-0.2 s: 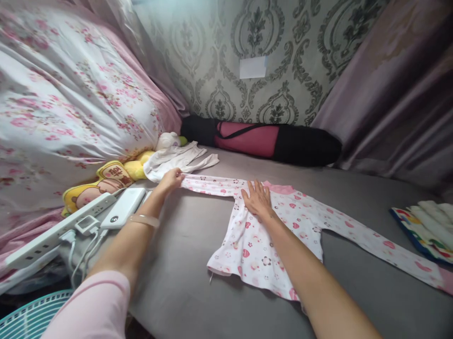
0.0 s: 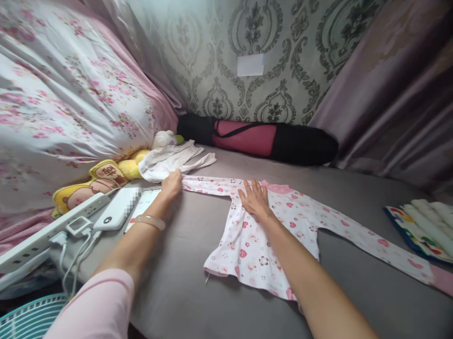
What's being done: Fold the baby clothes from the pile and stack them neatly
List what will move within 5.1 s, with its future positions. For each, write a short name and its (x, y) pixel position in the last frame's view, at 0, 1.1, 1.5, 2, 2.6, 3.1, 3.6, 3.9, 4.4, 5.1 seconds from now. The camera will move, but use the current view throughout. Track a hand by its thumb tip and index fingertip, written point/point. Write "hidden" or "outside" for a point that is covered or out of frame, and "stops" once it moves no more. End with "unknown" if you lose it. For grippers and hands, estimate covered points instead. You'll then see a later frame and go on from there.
left hand: (182, 178)/(180, 176) (231, 193)/(230, 184) (204, 187)/(201, 179) (200, 185)/(199, 181) (252, 245)/(252, 234) (323, 325)/(312, 319) (343, 330)/(337, 332) (348, 332)/(344, 337) (344, 334)/(341, 335) outside

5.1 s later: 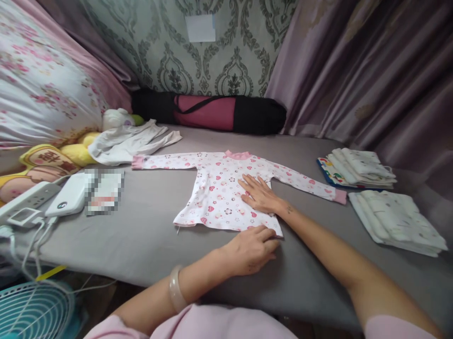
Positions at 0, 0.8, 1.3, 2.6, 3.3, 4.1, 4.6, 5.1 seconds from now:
left hand: (277, 258)/(280, 246) (181, 213)/(177, 217) (178, 221)/(178, 221) (168, 222)/(185, 214) (199, 172)/(196, 178) (198, 176)/(199, 173) (192, 190)/(187, 194) (181, 210)/(176, 207)
right hand: (242, 197)/(238, 182) (267, 244)/(254, 225) (239, 216)/(238, 219) (200, 184)/(204, 172) unknown

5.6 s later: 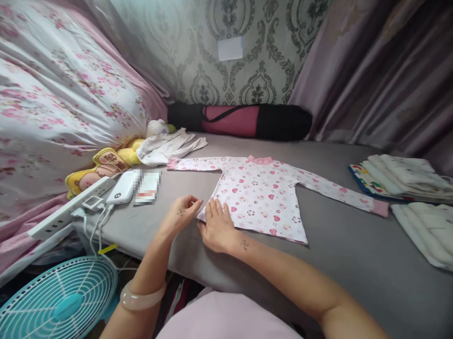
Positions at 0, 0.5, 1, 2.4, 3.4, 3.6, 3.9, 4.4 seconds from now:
left hand: (203, 201)/(199, 207) (237, 189)/(240, 185) (248, 187)/(247, 176) (253, 184)/(249, 190) (283, 162)/(282, 162) (284, 164)/(287, 166) (291, 170)/(290, 168) (295, 173)/(294, 166)
right hand: (199, 223)/(207, 204) (252, 184)/(247, 177) (253, 201)/(251, 186) (342, 211)/(332, 210) (380, 193)/(384, 199) (382, 182)/(389, 186) (386, 170)/(391, 174) unknown

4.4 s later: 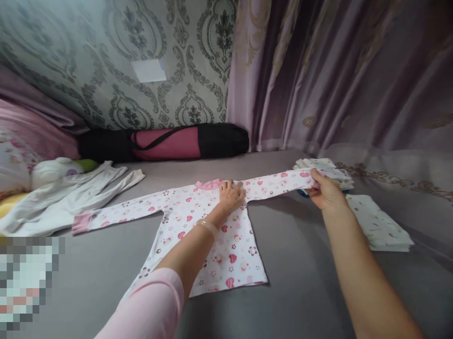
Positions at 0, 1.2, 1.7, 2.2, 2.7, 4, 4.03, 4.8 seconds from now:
pink patterned long-sleeve baby shirt: (209, 234) (207, 236) (199, 239) (204, 237) (208, 235) stops
left hand: (244, 191)/(242, 183) (240, 192)/(238, 187) (194, 188)/(196, 191) unknown

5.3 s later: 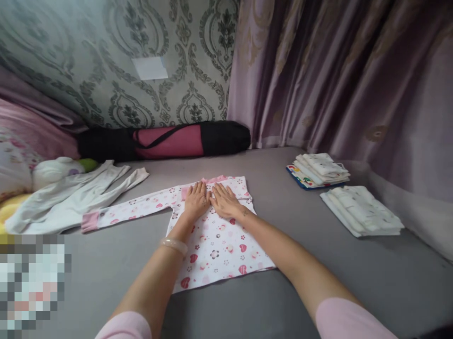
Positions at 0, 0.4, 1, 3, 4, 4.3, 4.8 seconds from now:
left hand: (209, 193)/(205, 184) (207, 194)/(203, 183) (200, 194)/(193, 185) (84, 191)/(78, 194) (162, 150)/(159, 156) (193, 163)/(191, 169) (183, 185)/(187, 182)
right hand: (211, 199)/(213, 188) (230, 191)/(236, 180) (234, 190)/(239, 179) (175, 199)/(178, 190) (179, 198)/(177, 193) (219, 177)/(209, 183) (225, 174)/(222, 182)

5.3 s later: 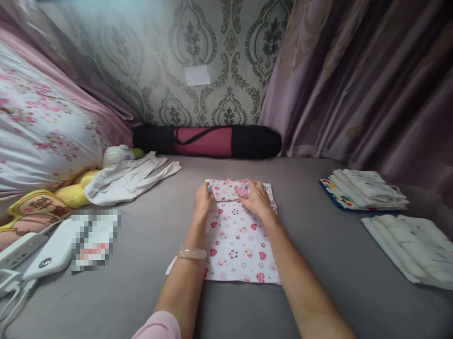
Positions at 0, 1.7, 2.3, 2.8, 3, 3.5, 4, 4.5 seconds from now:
right hand: (239, 199)/(245, 181) (275, 192)/(273, 186) (221, 199)/(220, 186) (228, 197)/(231, 187) (240, 198)/(244, 187) (262, 196)/(261, 187) (246, 194)/(243, 185) (249, 195)/(248, 186)

